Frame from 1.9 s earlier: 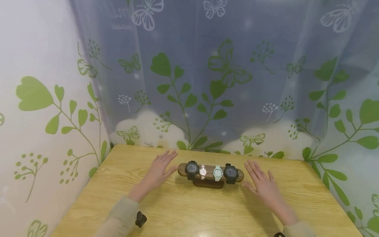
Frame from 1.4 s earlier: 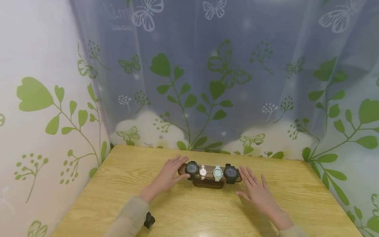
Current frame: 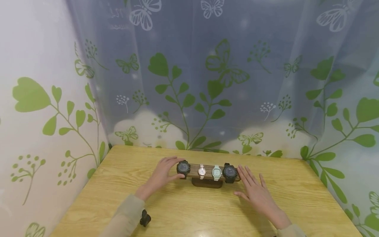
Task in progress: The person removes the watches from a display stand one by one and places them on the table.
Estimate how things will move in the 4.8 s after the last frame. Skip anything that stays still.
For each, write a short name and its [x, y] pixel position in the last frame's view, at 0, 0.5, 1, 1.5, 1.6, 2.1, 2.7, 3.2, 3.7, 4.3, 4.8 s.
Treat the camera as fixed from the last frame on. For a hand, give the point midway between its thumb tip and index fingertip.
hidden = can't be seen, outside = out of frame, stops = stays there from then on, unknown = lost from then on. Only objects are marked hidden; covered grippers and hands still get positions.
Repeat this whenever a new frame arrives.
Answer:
black round digital watch: [184, 169] [173, 168] [166, 171] [167, 182] [168, 184] [176, 190] [191, 196] [196, 198] [199, 200] [197, 201] [195, 200]
left hand: [185, 165] [175, 166] [169, 169] [170, 179] [171, 181] [179, 187] [194, 192] [200, 193] [203, 195] [204, 194] [200, 180]

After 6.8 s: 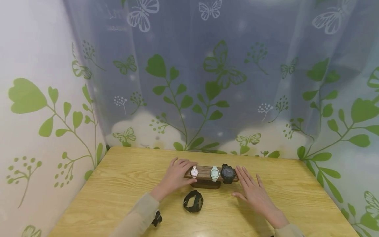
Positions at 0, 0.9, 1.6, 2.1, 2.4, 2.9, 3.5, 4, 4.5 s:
small rose gold watch: [194, 172] [178, 171] [167, 170] [163, 177] [164, 186] [170, 195] [173, 197] [173, 198] [170, 200]
left hand: [197, 169] [182, 168] [171, 166] [167, 174] [166, 182] [172, 191] [174, 195] [174, 194] [175, 185]

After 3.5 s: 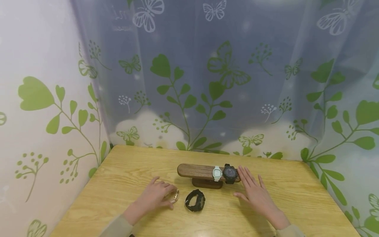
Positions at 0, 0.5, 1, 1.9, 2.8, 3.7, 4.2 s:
large black round watch: [230, 174] [230, 174] [230, 174] [230, 174] [230, 173] [244, 175] [252, 182]
left hand: [176, 194] [176, 193] [177, 184] [188, 172] stops

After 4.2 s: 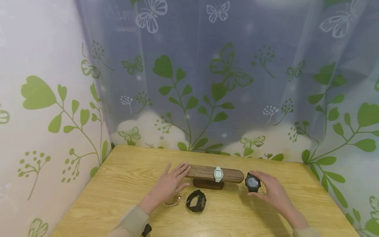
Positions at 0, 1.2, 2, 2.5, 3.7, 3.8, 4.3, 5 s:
large black round watch: [253, 183] [239, 203] [226, 206] stops
right hand: [246, 180] [233, 199] [219, 202] [218, 201] [220, 174] [218, 173] [214, 172] unknown

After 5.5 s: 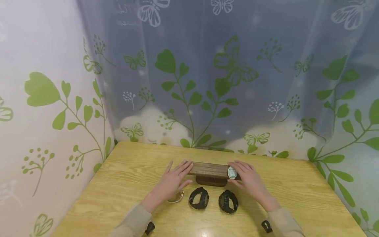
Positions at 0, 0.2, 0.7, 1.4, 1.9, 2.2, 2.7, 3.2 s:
mint green square watch: [232, 172] [235, 173] [242, 175] [257, 178] [258, 190] [259, 195] [250, 201] [247, 203]
right hand: [227, 169] [230, 169] [236, 170] [251, 173] [251, 185] [253, 190] [246, 197] [243, 198]

